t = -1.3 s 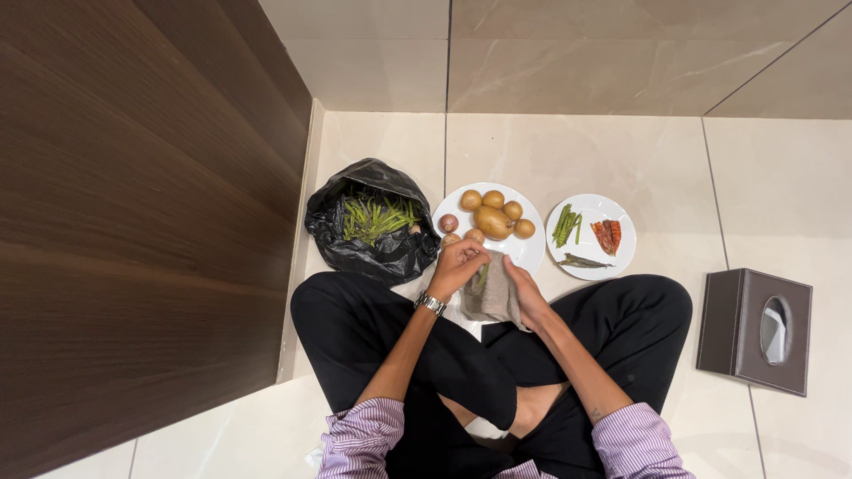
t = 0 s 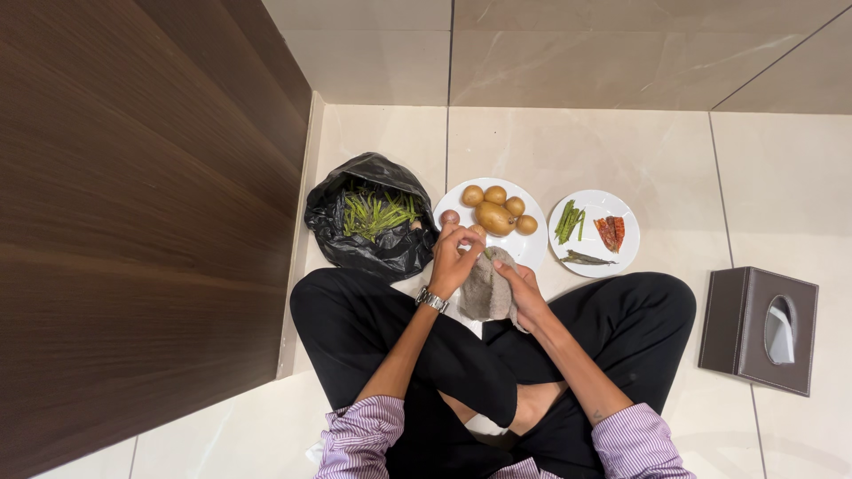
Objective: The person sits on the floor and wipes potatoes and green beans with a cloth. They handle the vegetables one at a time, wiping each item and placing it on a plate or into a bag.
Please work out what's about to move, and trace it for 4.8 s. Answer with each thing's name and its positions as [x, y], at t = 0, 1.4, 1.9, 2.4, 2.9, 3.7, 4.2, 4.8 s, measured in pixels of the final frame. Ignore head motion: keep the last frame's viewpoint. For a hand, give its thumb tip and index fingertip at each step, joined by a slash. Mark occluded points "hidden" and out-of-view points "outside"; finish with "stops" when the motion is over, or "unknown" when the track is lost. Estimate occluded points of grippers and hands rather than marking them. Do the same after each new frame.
grey-brown cloth: [487, 287] [491, 293] [489, 308] [491, 313] [494, 291] [506, 281] [512, 266] [481, 272]
left hand: [483, 245]/[480, 243] [490, 255]/[487, 250] [487, 226]/[486, 221] [570, 208]/[564, 209] [490, 223]/[482, 217] [496, 271]/[483, 248] [490, 277]/[495, 284] [478, 287]/[454, 282]
right hand: [499, 264]/[484, 270] [500, 261]/[485, 269] [479, 299]/[471, 300] [475, 301]/[474, 272] [501, 260]/[485, 272] [532, 265]/[517, 255] [540, 280]/[522, 248] [523, 278]/[528, 265]

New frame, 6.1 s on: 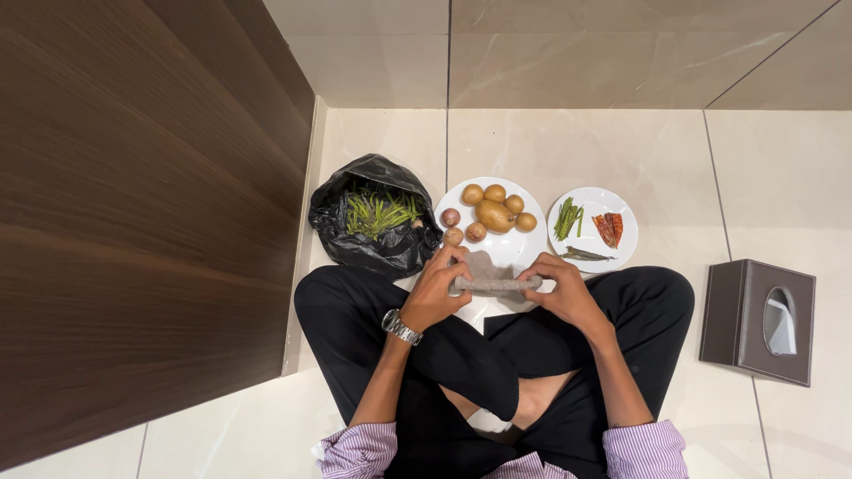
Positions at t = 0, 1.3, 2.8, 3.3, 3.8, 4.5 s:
grey-brown cloth: [493, 281] [490, 299] [501, 285] [499, 283] [499, 282] [495, 275]
left hand: [466, 293]/[464, 281] [465, 301]/[450, 273] [488, 255]/[493, 251] [489, 270]/[481, 267] [493, 282]/[487, 246] [479, 253]/[476, 271]
right hand: [524, 293]/[519, 280] [504, 300]/[529, 289] [532, 259]/[501, 261] [531, 255]/[532, 241] [495, 289]/[498, 260] [493, 288]/[504, 261]

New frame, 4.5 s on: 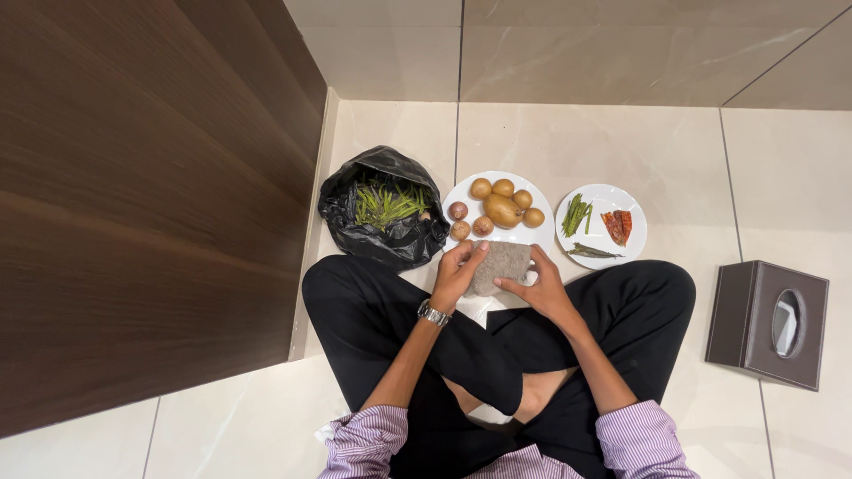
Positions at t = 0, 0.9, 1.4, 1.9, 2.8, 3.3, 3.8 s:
left hand: [484, 245]/[481, 264] [490, 250]/[478, 263] [497, 256]/[480, 248] [391, 203]/[380, 192] [397, 197]/[388, 188] [388, 206]/[368, 186] [375, 239]/[362, 208]
right hand: [498, 282]/[510, 254] [515, 262]/[508, 251] [511, 270]/[509, 265] [521, 267]/[507, 258] stops

